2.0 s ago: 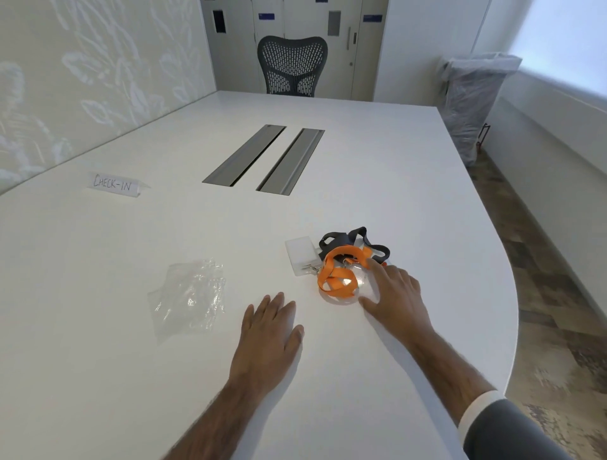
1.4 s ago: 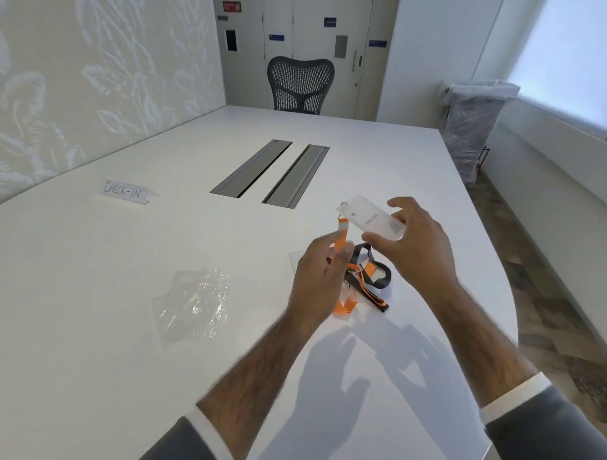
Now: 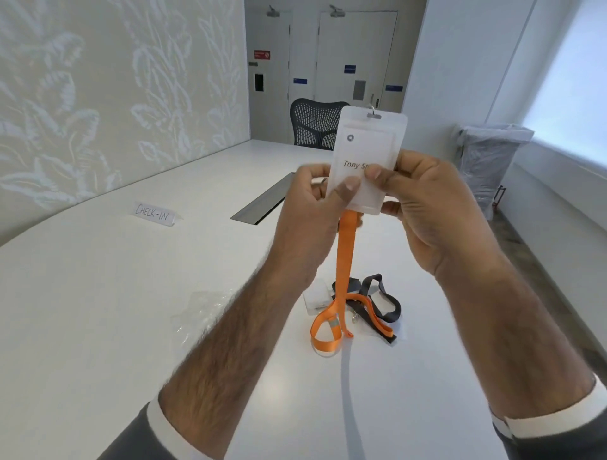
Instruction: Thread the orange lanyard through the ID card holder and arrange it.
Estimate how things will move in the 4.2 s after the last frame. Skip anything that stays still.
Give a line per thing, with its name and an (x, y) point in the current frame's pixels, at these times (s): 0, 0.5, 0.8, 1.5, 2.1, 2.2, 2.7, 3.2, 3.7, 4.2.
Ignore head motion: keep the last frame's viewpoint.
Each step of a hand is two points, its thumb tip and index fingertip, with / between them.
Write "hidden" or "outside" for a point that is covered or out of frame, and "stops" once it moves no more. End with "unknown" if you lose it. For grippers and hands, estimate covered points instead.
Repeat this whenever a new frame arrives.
ID card holder with orange lanyard: (366, 161) (348, 277) (350, 271) (316, 308) (346, 283) (340, 294) (300, 334) (326, 287) (313, 312) (308, 330)
left hand: (349, 178)/(336, 175) (323, 295)/(322, 314) (325, 312)/(337, 330) (288, 273)/(302, 273) (335, 348)/(338, 346) (326, 323)/(331, 325) (290, 267)/(299, 272) (321, 333)/(328, 343) (317, 311)/(319, 310) (308, 321)/(312, 311)
right hand: (370, 170)/(364, 160) (355, 269)/(353, 262) (361, 267)/(360, 267) (342, 294)/(323, 304) (365, 288)/(360, 292) (365, 300)/(359, 305) (330, 327)/(321, 337) (353, 296)/(346, 298) (334, 317)/(339, 329) (326, 329)/(328, 341)

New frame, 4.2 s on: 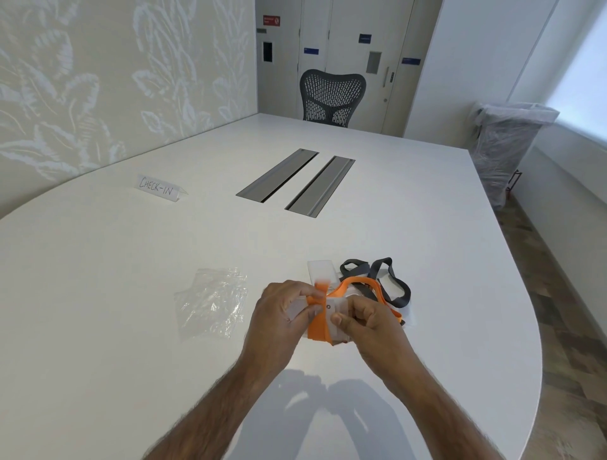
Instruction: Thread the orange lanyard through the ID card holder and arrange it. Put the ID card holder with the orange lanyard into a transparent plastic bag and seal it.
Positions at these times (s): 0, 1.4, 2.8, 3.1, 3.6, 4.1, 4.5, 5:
ID card holder with orange lanyard: (322, 319) (267, 386) hidden (212, 396) stops
transparent plastic bag: (214, 302) (214, 302) (173, 299) (162, 296) (127, 299) (123, 309) (135, 320) (135, 305)
left hand: (317, 305)/(321, 295) (278, 358)/(272, 353) (185, 297)/(182, 293) (174, 286)/(174, 284) (151, 275)/(158, 272) (145, 282)/(152, 274) (188, 307)/(185, 316) (186, 296)/(181, 306)
right hand: (335, 313)/(337, 326) (291, 359)/(288, 349) (211, 309)/(220, 290) (207, 303)/(218, 286) (203, 278)/(220, 272) (182, 320)/(184, 327) (190, 324)/(195, 335) (190, 313)/(192, 318)

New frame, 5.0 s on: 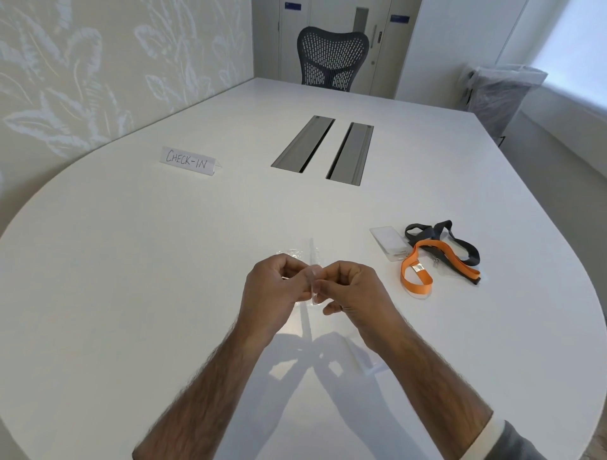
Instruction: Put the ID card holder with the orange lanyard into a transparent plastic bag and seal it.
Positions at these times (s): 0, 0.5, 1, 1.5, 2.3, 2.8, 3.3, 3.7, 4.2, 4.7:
ID card holder with orange lanyard: (368, 359) (368, 359) (368, 359) (368, 359) (368, 359) (368, 359) (368, 359) (368, 359) (391, 343) (400, 335)
transparent plastic bag: (310, 275) (309, 276) (320, 274) (322, 296) (318, 279) (322, 288) (328, 288) (334, 297) stops
left hand: (316, 266)/(309, 276) (301, 273)/(302, 278) (304, 281)/(296, 287) (340, 318)/(335, 248) (329, 297)/(327, 264) (342, 320)/(336, 268) (343, 308)/(343, 273) (342, 317)/(341, 281) (342, 320)/(341, 283) (339, 314)/(337, 279)
right hand: (318, 283)/(318, 287) (319, 278)/(319, 278) (341, 270)/(336, 272) (334, 290)/(322, 291) (348, 300)/(313, 290) (329, 307)/(301, 310) (334, 296)/(324, 290) (401, 325)/(418, 316) (375, 330)/(399, 320) (385, 312)/(401, 306)

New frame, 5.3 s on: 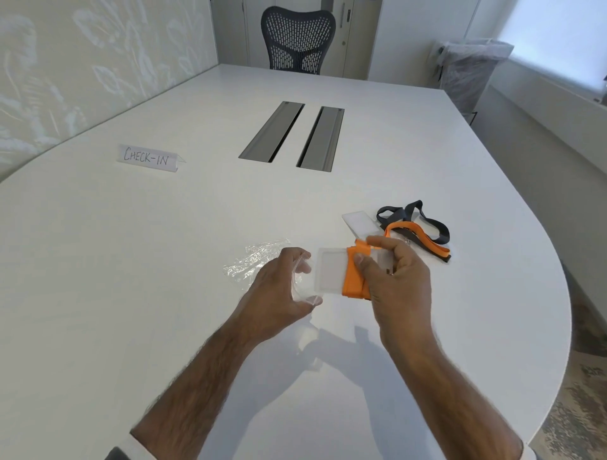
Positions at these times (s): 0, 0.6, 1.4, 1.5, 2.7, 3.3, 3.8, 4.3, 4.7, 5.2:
ID card holder with orange lanyard: (351, 271) (331, 283) (332, 277) (331, 278) (334, 275) (328, 274) (324, 281) (335, 262) (333, 277) (327, 277)
transparent plastic bag: (305, 281) (310, 280) (318, 284) (318, 285) (310, 284) (317, 279) (315, 285) (319, 260) (326, 279) (324, 280)
left hand: (319, 299)/(307, 256) (310, 298)/(310, 250) (333, 296)/(327, 221) (333, 299)/(326, 222) (311, 253)/(322, 255) (310, 244)/(319, 252) (315, 247)/(321, 246) (341, 280)/(330, 287) (317, 274)/(314, 290) (318, 264)/(325, 272)
right hand: (362, 252)/(368, 240) (336, 260)/(337, 251) (328, 249)/(344, 255) (326, 252)/(343, 253) (333, 265)/(334, 271) (328, 265)/(326, 256) (323, 272)/(319, 275) (345, 263)/(344, 275) (339, 263)/(338, 287) (333, 266)/(342, 297)

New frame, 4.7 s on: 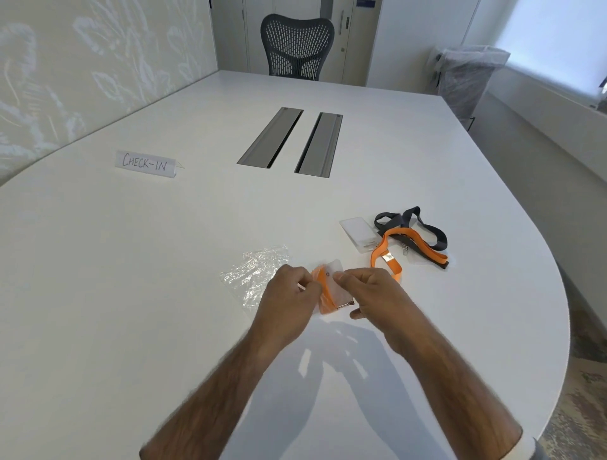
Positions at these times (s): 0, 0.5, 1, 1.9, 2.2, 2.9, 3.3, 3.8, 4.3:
ID card holder with orange lanyard: (328, 287) (323, 288) (314, 295) (313, 316) (304, 313) (312, 310) (309, 313) (299, 325) (275, 339)
transparent plastic bag: (322, 287) (321, 288) (314, 294) (310, 318) (301, 314) (310, 311) (308, 311) (298, 325) (274, 341)
left hand: (313, 282)/(310, 298) (315, 272)/(321, 279) (309, 273)/(320, 283) (304, 271)/(304, 277) (300, 262)/(303, 271) (297, 252)/(300, 265) (303, 254)/(306, 262) (308, 275)/(306, 285) (273, 290)/(269, 299)
right hand: (336, 271)/(335, 295) (330, 274)/(339, 305) (340, 297)/(323, 300) (313, 283)/(325, 282) (325, 287)/(328, 287) (325, 272)/(328, 275) (317, 274)/(322, 280) (313, 290)/(318, 299) (288, 303)/(294, 313)

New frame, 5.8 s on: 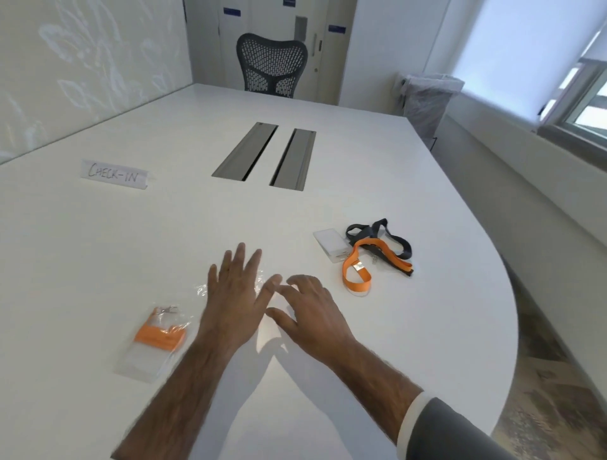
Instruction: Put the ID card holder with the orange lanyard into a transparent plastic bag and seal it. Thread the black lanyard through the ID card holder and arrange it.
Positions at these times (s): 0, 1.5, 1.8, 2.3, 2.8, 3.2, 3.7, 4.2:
ID card holder with black lanyard: (399, 253) (422, 251) (424, 252) (438, 237) (457, 223) (464, 213) (466, 197) (460, 188)
left hand: (274, 275)/(257, 249) (415, 287)/(389, 260) (413, 285)/(386, 263) (389, 255)/(379, 247) (415, 212)/(417, 203) (439, 207)/(425, 202) (430, 202)/(422, 195) (428, 202)/(421, 167)
right hand: (272, 308)/(277, 288) (411, 273)/(404, 240) (410, 279)/(405, 244) (429, 241)/(423, 228) (437, 229)/(434, 223) (434, 213)/(440, 205) (440, 201)/(441, 198) (453, 179)/(431, 188)

